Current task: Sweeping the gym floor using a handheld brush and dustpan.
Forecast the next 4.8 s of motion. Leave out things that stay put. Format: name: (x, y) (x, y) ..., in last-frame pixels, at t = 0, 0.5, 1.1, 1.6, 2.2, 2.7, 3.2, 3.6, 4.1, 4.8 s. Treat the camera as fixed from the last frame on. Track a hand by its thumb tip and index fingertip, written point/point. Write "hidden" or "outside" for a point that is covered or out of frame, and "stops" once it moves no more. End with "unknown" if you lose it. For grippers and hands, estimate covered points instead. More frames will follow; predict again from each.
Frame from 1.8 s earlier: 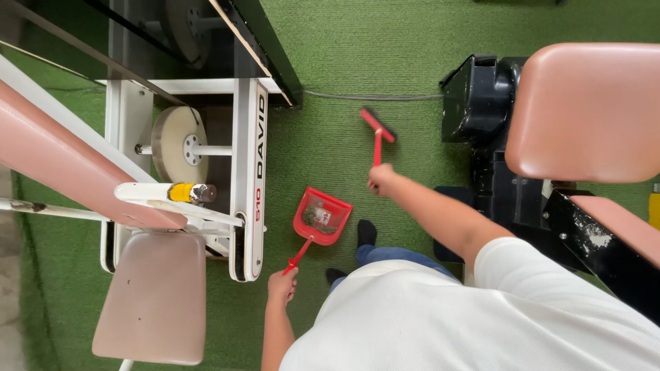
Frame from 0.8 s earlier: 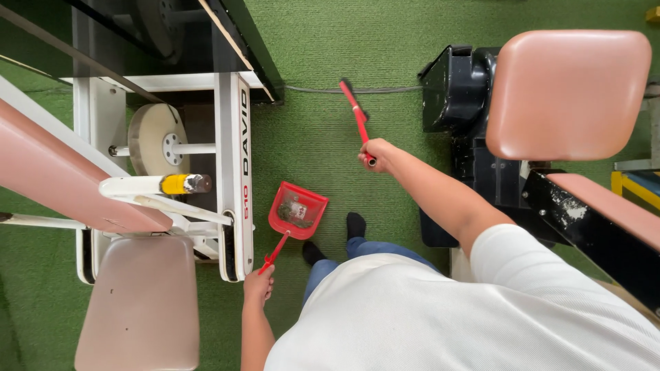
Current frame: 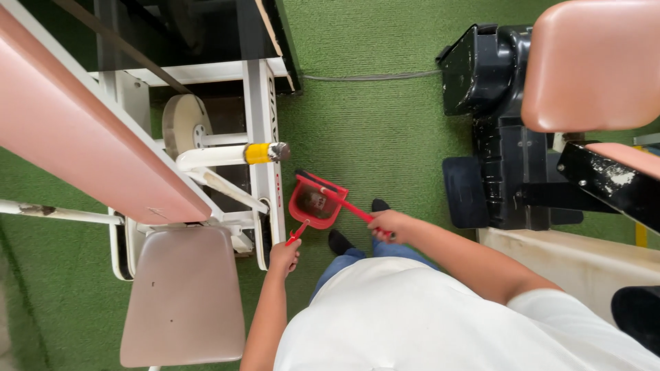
red long-handled dustpan: (315, 206) (337, 185) (360, 161) (383, 129) (398, 74) (383, 62) (376, 50) (372, 47) (362, 54) (363, 54)
red brush with black bristles: (344, 204) (410, 158) (387, 166) (433, 136) (464, 205) (460, 215) (405, 108) (409, 73) (440, 72) (411, 64)
left hand: (299, 240)/(296, 249) (310, 220)/(305, 225) (340, 190)/(334, 197) (346, 147)/(340, 156) (372, 83)/(361, 92) (364, 60)/(340, 66) (361, 46)/(338, 57) (349, 58)/(336, 57) (339, 63)/(323, 68) (343, 63)/(327, 69)
right hand: (369, 227)/(365, 216) (430, 195)/(430, 193) (391, 197)/(393, 196) (460, 187)/(456, 177) (485, 259)/(474, 251) (485, 227)/(489, 229) (388, 115)/(391, 117) (442, 97)/(445, 101) (424, 95)/(427, 95) (439, 89)/(436, 91)

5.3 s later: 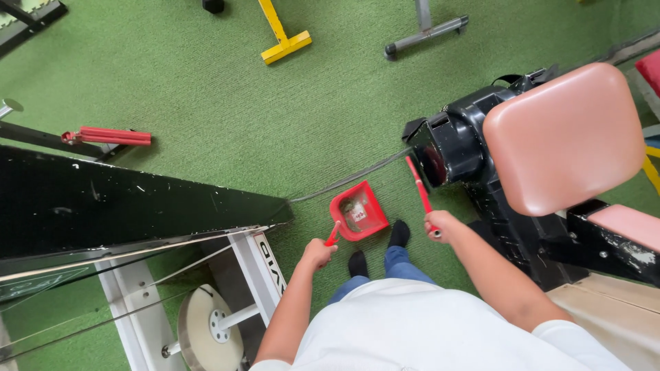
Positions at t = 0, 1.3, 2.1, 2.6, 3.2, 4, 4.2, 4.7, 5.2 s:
red long-handled dustpan: (357, 213) (363, 215) (355, 150) (321, 120) (308, 106) (338, 81) (346, 75) (354, 69) (356, 69)
red brush with black bristles: (424, 194) (396, 198) (394, 140) (416, 67) (335, 110) (450, 31) (454, 31) (392, 66) (413, 58)
left hand: (337, 248)/(329, 256) (352, 244)/(348, 256) (333, 192)/(332, 200) (303, 143)/(298, 155) (291, 120)/(281, 132) (315, 104)/(307, 113) (324, 101)/(318, 109) (337, 92)/(330, 103) (338, 94)/(330, 103)
right hand: (424, 219)/(426, 219) (410, 227)/(411, 228) (432, 170)/(428, 158) (420, 83)/(421, 84) (344, 132)/(347, 131) (450, 44)/(453, 44) (445, 50)/(448, 49) (409, 74)/(414, 75) (450, 54)/(450, 58)

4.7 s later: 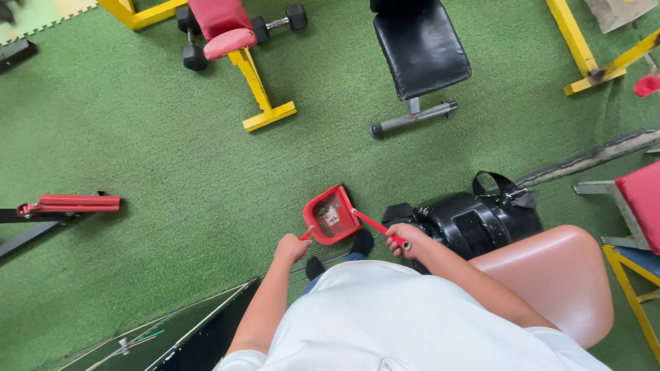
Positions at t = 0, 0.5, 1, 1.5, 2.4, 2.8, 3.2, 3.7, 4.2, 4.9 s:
red long-handled dustpan: (330, 216) (332, 216) (318, 203) (285, 185) (233, 183) (237, 179) (233, 180) (213, 179) (207, 177) (193, 144)
red brush with black bristles: (369, 221) (392, 211) (476, 152) (343, 193) (374, 155) (276, 184) (306, 173) (327, 168) (246, 178) (296, 118)
left hand: (310, 242)/(301, 255) (311, 244)/(302, 253) (287, 222)/(279, 230) (269, 203)/(262, 211) (218, 197)/(211, 205) (219, 192)/(208, 203) (209, 200)/(204, 209) (194, 201)/(190, 209) (188, 193)/(184, 203) (181, 164)/(178, 174)
right hand: (386, 233)/(391, 236) (430, 215)/(429, 220) (477, 169)/(478, 168) (337, 218)/(342, 219) (366, 168)/(368, 169) (284, 203)/(287, 205) (344, 183)/(344, 187) (327, 174)/(326, 175) (285, 174)/(286, 178) (299, 132)/(301, 133)

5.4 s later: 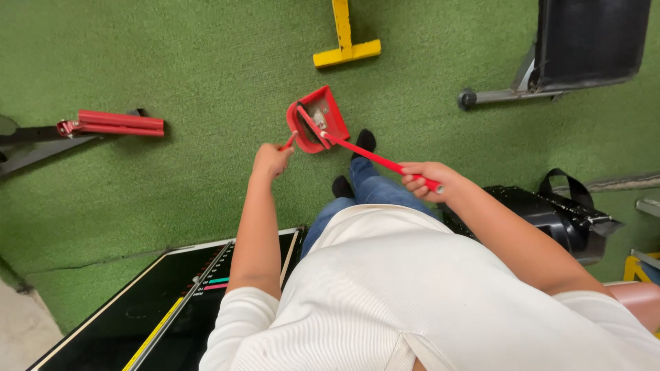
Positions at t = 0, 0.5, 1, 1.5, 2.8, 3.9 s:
red long-handled dustpan: (316, 122) (333, 120) (351, 110) (343, 131) (481, 173) (479, 166)
red brush with black bristles: (356, 149) (461, 83) (380, 133) (403, 154) (595, 207) (554, 209)
left hand: (292, 149)/(289, 156) (299, 139)/(295, 148) (311, 130)/(307, 135) (304, 131)/(304, 140) (434, 176)/(428, 177) (443, 173)/(438, 174)
right hand: (405, 167)/(400, 165) (454, 109)/(458, 113) (370, 161)/(371, 165) (386, 179)/(383, 182) (566, 226)/(571, 226) (548, 249)/(549, 244)

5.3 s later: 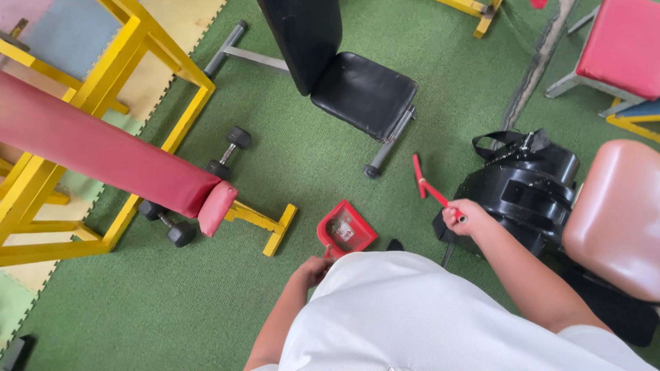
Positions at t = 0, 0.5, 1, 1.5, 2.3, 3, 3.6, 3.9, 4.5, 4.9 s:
red long-handled dustpan: (345, 231) (328, 238) (319, 239) (304, 245) (297, 216) (292, 182) (292, 191) stops
red brush with black bristles: (429, 189) (379, 228) (373, 234) (377, 222) (308, 180) (295, 112) (330, 168) (303, 128) (334, 166) (308, 108)
left hand: (337, 260)/(335, 265) (323, 266)/(320, 270) (313, 266)/(311, 271) (306, 267)/(306, 266) (293, 254)/(289, 259) (318, 218)/(317, 222) (315, 213)/(315, 219) (315, 216)/(316, 223) (322, 212)/(322, 218) (324, 212)/(324, 218)
right hand: (447, 204)/(447, 208) (380, 251)/(382, 251) (418, 239)/(419, 244) (369, 239)/(374, 236) (334, 207)/(336, 206) (325, 129)/(322, 128) (366, 148)/(362, 147) (344, 120)/(337, 119) (373, 145)/(366, 143) (340, 108)/(333, 106)

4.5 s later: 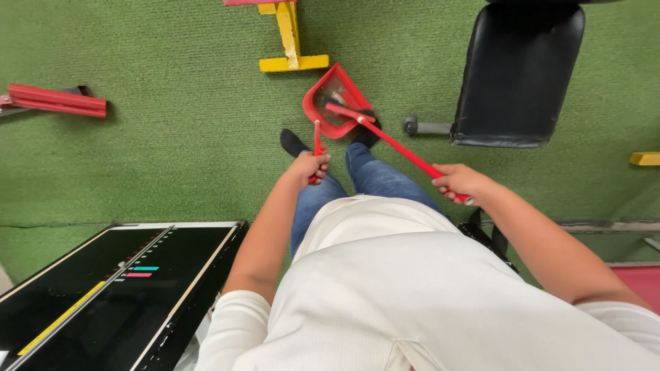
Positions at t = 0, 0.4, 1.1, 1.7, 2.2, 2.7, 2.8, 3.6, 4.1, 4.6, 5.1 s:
red long-handled dustpan: (335, 104) (336, 108) (325, 123) (299, 163) (309, 153) (367, 18) outside outside outside (355, 9) (352, 21)
red brush with black bristles: (390, 140) (458, 61) (401, 140) (353, 157) (382, 148) outside outside outside outside outside outside
left hand: (330, 156)/(323, 161) (330, 158)/(324, 165) (317, 165)/(312, 174) (298, 182)/(294, 187) (299, 189)/(295, 194) (355, 94)/(350, 100) (367, 70)/(361, 78) (388, 18)/(386, 26) (394, 28)/(391, 38) (393, 54)/(392, 64) (395, 48)/(397, 60)
right hand: (434, 184)/(435, 163) (472, 115)/(473, 95) (455, 190)/(454, 167) (371, 187)/(374, 187) (416, 201)/(416, 181) (474, 34)/(478, 29) outside (529, 31)/(514, 15) (483, 33)/(476, 22) outside (473, 11)/outside

